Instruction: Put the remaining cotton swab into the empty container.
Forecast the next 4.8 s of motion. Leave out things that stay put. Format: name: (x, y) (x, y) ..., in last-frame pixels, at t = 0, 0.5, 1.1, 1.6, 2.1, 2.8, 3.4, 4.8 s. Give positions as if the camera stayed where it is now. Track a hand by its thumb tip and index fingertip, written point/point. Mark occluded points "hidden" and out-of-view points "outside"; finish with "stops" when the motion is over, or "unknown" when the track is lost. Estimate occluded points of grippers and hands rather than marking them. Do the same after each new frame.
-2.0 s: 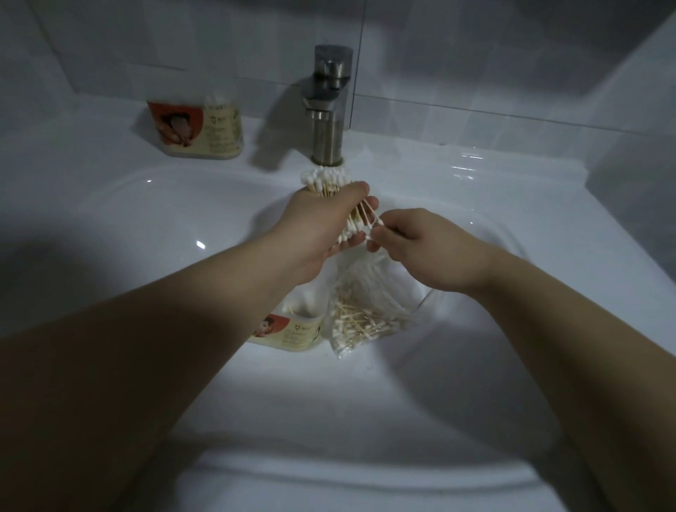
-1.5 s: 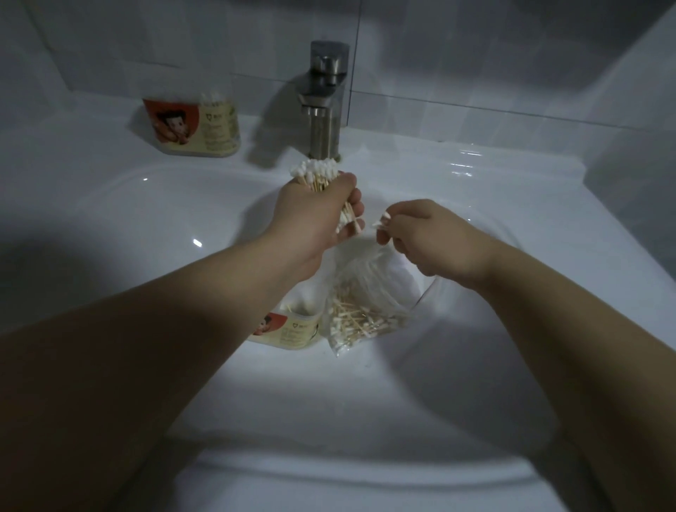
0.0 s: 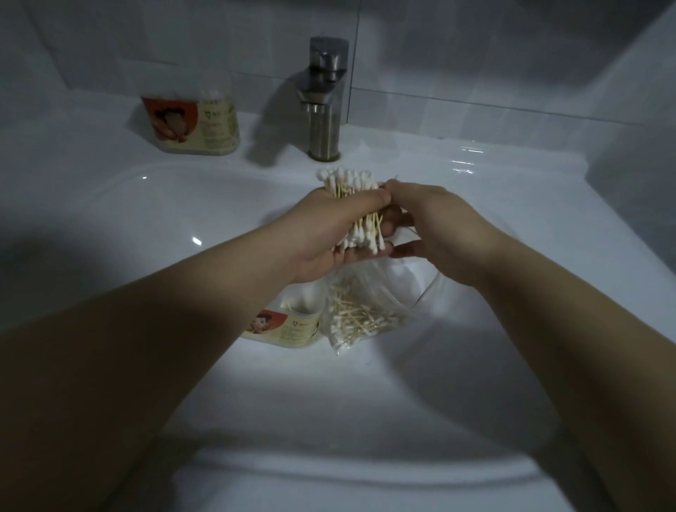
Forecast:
thick bunch of cotton swabs: (355, 208) (350, 214) (349, 216) (340, 212) (344, 217) (353, 235) (360, 223) (381, 219)
clear plastic zip bag of swabs: (375, 300) (375, 300) (375, 300) (375, 300) (358, 306) (369, 272) stops
left hand: (386, 200)/(393, 208) (383, 218)/(386, 222) (381, 220)/(382, 224) (373, 209)/(371, 212) (376, 214)/(373, 221) (378, 243)/(374, 244) (385, 234)/(386, 232) (383, 187)/(398, 210)
right hand: (384, 183)/(362, 205) (352, 249)/(361, 176) (351, 255)/(360, 167) (411, 282)/(392, 292) (381, 298)/(386, 307) (395, 232)/(388, 244) (389, 197)/(380, 212) (398, 171)/(394, 202)

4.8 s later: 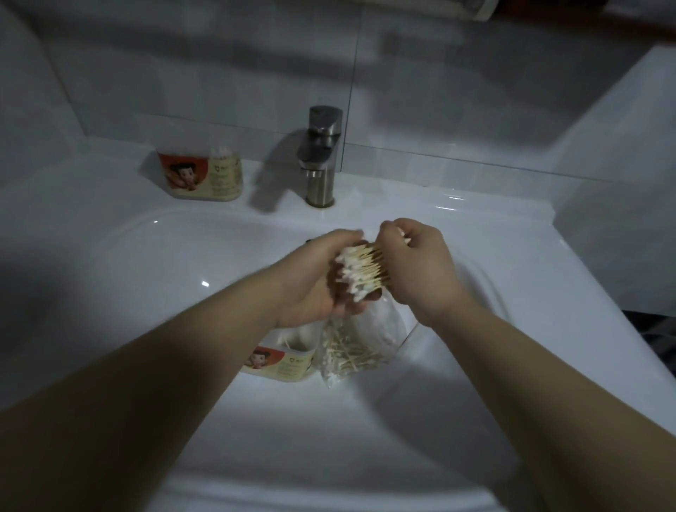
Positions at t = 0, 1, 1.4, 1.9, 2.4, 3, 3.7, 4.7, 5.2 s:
thick bunch of cotton swabs: (370, 266) (293, 307) (285, 321) (284, 320) (292, 326) hidden hidden (306, 336) (306, 336)
clear plastic zip bag of swabs: (361, 340) (361, 340) (361, 340) (361, 340) (361, 340) (361, 340) (361, 340) (343, 347) (345, 350)
clear swab container with red and yellow label: (281, 355) (271, 342) (270, 346) (273, 346) (275, 344) (274, 344) (271, 344) (287, 357) (287, 357)
left hand: (371, 240)/(385, 257) (271, 262)/(270, 242) (258, 285)/(267, 257) (265, 288)/(270, 258) (265, 284)/(276, 255) (268, 282)/(274, 253) (265, 276)/(271, 253) (344, 280)/(364, 278) (355, 287)/(371, 287)
right hand: (385, 225)/(381, 251) (296, 276)/(310, 286) (289, 294)/(303, 297) (281, 297)/(305, 298) (298, 292)/(319, 303) (287, 308)/(305, 311) (259, 380)/(282, 291) (350, 339)/(365, 346) (358, 327)/(372, 337)

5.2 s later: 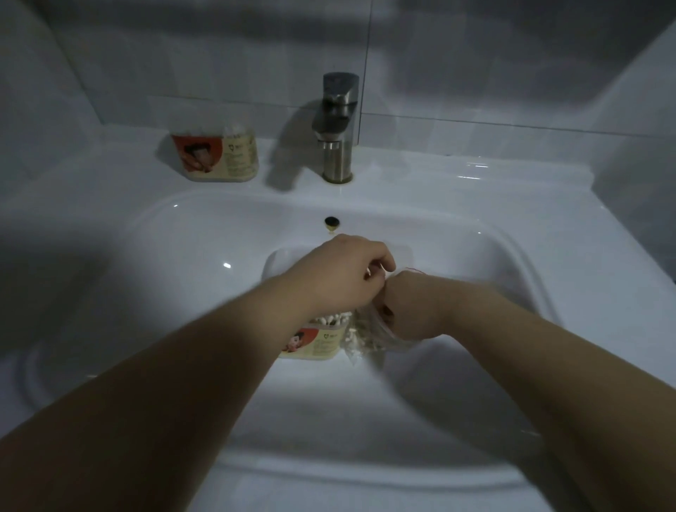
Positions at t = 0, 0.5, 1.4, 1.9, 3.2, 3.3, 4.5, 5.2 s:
small bunch of cotton swabs: hidden hidden (398, 219) (404, 206) (379, 209) (380, 206) (351, 216) (364, 261)
clear plastic zip bag of swabs: (372, 327) (378, 324) (387, 311) stops
left hand: (378, 265)/(394, 265) (373, 277)/(392, 264) (390, 239)/(403, 239) (410, 269)/(420, 259) (338, 216)/(353, 218) (359, 195)/(369, 221) (343, 200)/(368, 213) (373, 247)/(390, 241)
right hand: (382, 306)/(397, 315) (389, 291)/(401, 306) (403, 215)/(398, 235) (410, 200)/(401, 220) (385, 215)/(372, 227) (384, 213)/(368, 219) (371, 226)/(357, 207) (356, 304)/(353, 211)

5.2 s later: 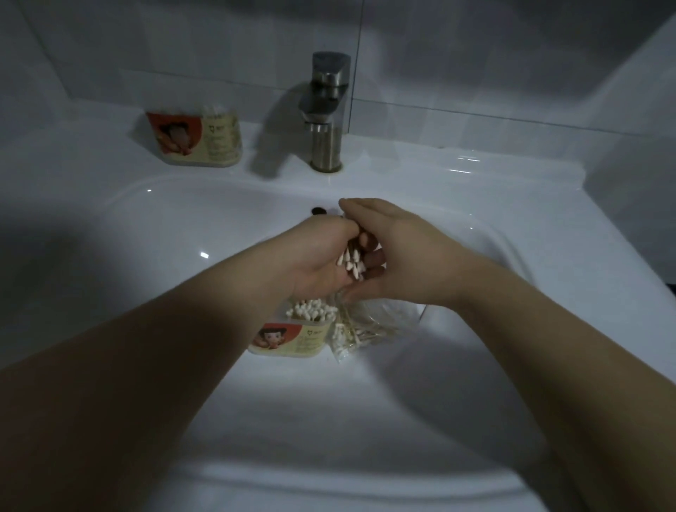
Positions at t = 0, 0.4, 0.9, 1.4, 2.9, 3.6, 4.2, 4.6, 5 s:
small bunch of cotton swabs: (352, 253) (343, 248) (337, 244) (352, 237) (359, 222) (349, 208) (337, 197) (342, 202) (367, 218)
clear plastic zip bag of swabs: (375, 320) (375, 320) (360, 316) (366, 316) (372, 300) stops
left hand: (361, 239)/(379, 233) (360, 231)/(370, 232) (362, 229)/(363, 231) (367, 243)/(376, 246) (378, 220)/(386, 237) (362, 202)/(376, 211) (349, 190)/(366, 202) (359, 192)/(370, 218) (388, 214)/(395, 241)
right hand: (342, 299)/(341, 201) (354, 235)/(360, 210) (387, 308)/(388, 319) (382, 292)/(394, 308) (382, 206)/(382, 203) (367, 252)/(380, 258) (385, 223)/(377, 217) (372, 208)/(378, 207) (385, 194)/(378, 169)

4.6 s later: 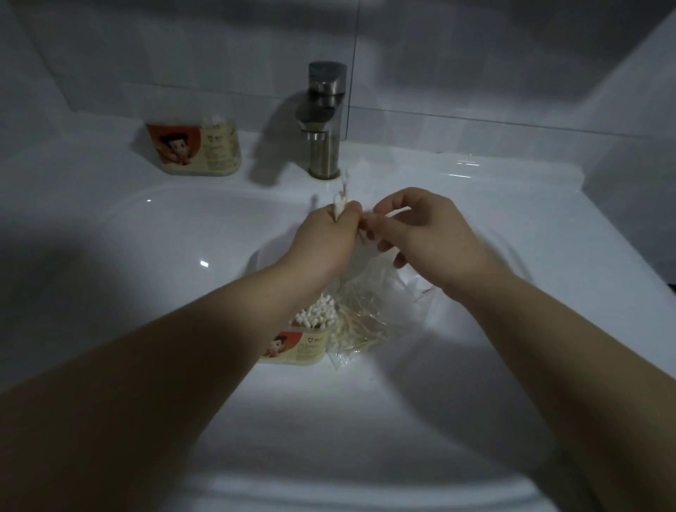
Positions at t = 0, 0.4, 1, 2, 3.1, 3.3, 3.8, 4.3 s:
small bunch of cotton swabs: (340, 209) (366, 224) (357, 223) (354, 227) (347, 235) (354, 227) (329, 206) (339, 210)
clear plastic zip bag of swabs: (375, 308) (375, 308) (375, 308) (360, 327) (376, 297) (374, 307) stops
left hand: (357, 198)/(368, 224) (386, 220)/(394, 247) (379, 224)/(390, 239) (368, 236)/(384, 242) (354, 236)/(359, 251) (378, 224)/(377, 249) (356, 196)/(364, 215) (363, 198)/(368, 225)
right hand: (370, 214)/(376, 212) (383, 200)/(375, 176) (390, 195)/(373, 214) (363, 308)/(371, 313) (413, 226)/(390, 225) (411, 211)/(394, 198) (376, 219)/(364, 209) (379, 214)/(366, 202)

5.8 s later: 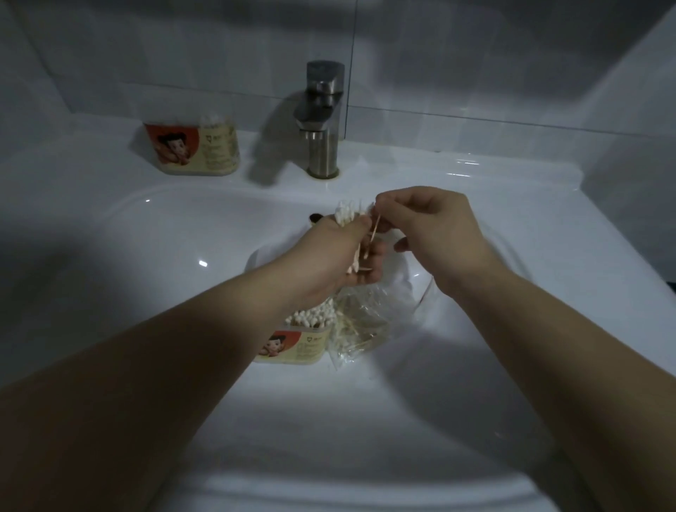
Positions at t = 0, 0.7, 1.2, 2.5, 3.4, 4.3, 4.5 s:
small bunch of cotton swabs: (353, 227) (336, 216) (339, 215) (359, 249) (345, 256) (349, 222) (356, 221)
clear plastic zip bag of swabs: (372, 311) (372, 311) (351, 324) (357, 325) (357, 307) (370, 302) (373, 302)
left hand: (366, 213)/(389, 228) (360, 214)/(350, 229) (364, 213)/(352, 231) (369, 255)/(351, 272) (334, 274)/(324, 281) (352, 240)/(378, 235) (382, 241)/(391, 231)
right hand: (381, 200)/(376, 202) (401, 261)/(386, 278) (346, 316)/(367, 319) (377, 304)/(384, 311) (398, 273)/(409, 285) (395, 258)/(387, 276) (398, 256)/(390, 273)

